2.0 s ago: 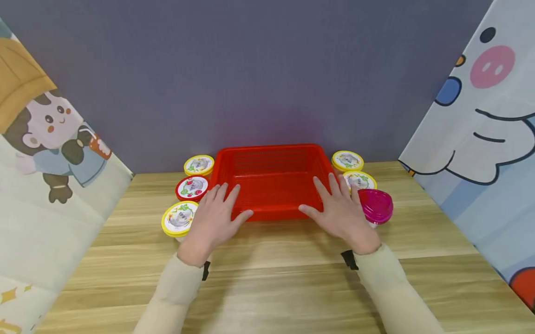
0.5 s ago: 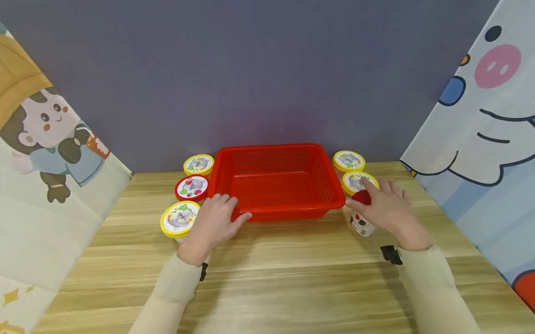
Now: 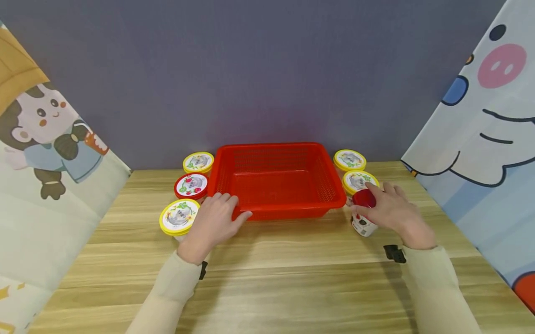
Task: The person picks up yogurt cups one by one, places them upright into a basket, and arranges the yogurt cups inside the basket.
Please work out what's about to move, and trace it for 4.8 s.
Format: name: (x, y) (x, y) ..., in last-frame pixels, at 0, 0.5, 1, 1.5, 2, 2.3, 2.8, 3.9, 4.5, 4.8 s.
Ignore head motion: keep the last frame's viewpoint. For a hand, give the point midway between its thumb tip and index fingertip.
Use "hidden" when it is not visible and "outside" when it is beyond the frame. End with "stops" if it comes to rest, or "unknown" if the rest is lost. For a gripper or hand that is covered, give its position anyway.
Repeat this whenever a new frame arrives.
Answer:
yogurt cup with magenta lid: (368, 212) (368, 213) (370, 213) (370, 210) (371, 211) (370, 210) (367, 207) (362, 189) (360, 177) (358, 170)
right hand: (362, 196) (362, 198) (362, 198) (362, 198) (362, 198) (362, 198) (361, 195) (361, 179) (360, 166) (356, 159)

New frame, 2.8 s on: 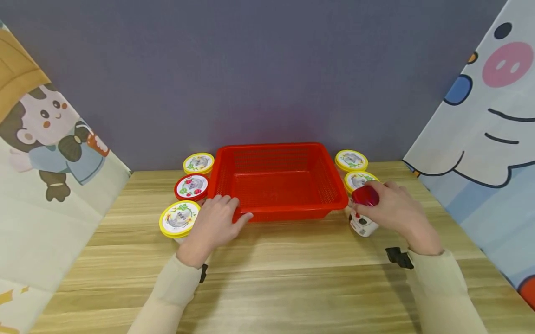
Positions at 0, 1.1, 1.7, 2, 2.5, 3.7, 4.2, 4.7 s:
yogurt cup with magenta lid: (369, 210) (367, 192) (366, 181) (363, 176) (351, 163) (323, 150) (310, 150) (302, 153)
right hand: (362, 196) (363, 180) (362, 167) (357, 159) (344, 148) (319, 135) (305, 139) (296, 142)

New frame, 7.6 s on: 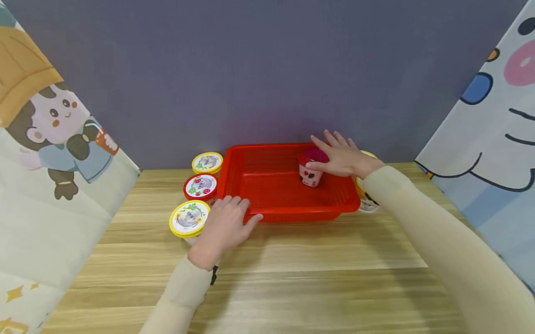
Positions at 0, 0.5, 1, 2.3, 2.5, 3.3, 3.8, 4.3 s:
right hand: (313, 150) (335, 156) (352, 164) (359, 182) (357, 183) (360, 187) stops

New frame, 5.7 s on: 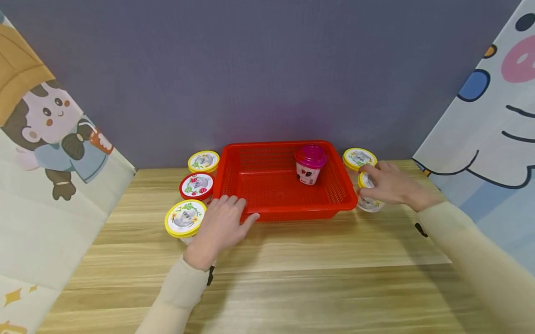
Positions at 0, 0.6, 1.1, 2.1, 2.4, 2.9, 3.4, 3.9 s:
yogurt cup with yellow lid: (373, 190) (375, 179) (374, 169) (358, 161) (350, 162) (338, 165) (331, 168) (323, 175)
right hand: (363, 181) (365, 168) (364, 156) (348, 147) (340, 148) (329, 154) (321, 157) (314, 165)

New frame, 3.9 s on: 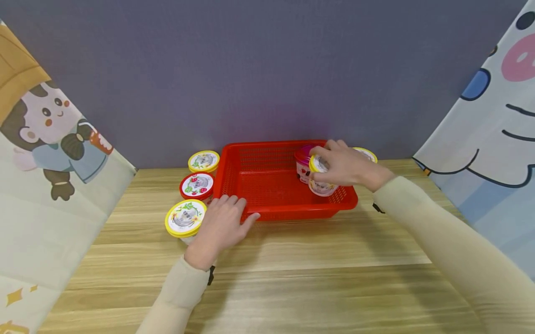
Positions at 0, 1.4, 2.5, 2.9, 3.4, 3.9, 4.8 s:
yogurt cup with yellow lid: (324, 174) (318, 188) stops
right hand: (314, 165) (306, 184) (303, 189) (303, 189) (303, 187) (306, 187) (317, 174)

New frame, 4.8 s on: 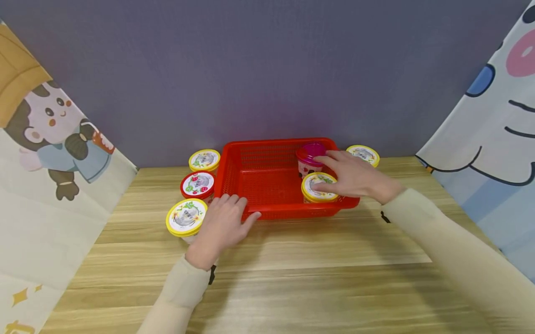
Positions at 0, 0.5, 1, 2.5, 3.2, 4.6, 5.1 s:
yogurt cup with yellow lid: (363, 158) (363, 158) (363, 158) (363, 158) (358, 163) (358, 165) (362, 169)
right hand: (318, 172) (325, 164) (334, 158) (357, 155) (353, 151) (353, 156) (352, 158)

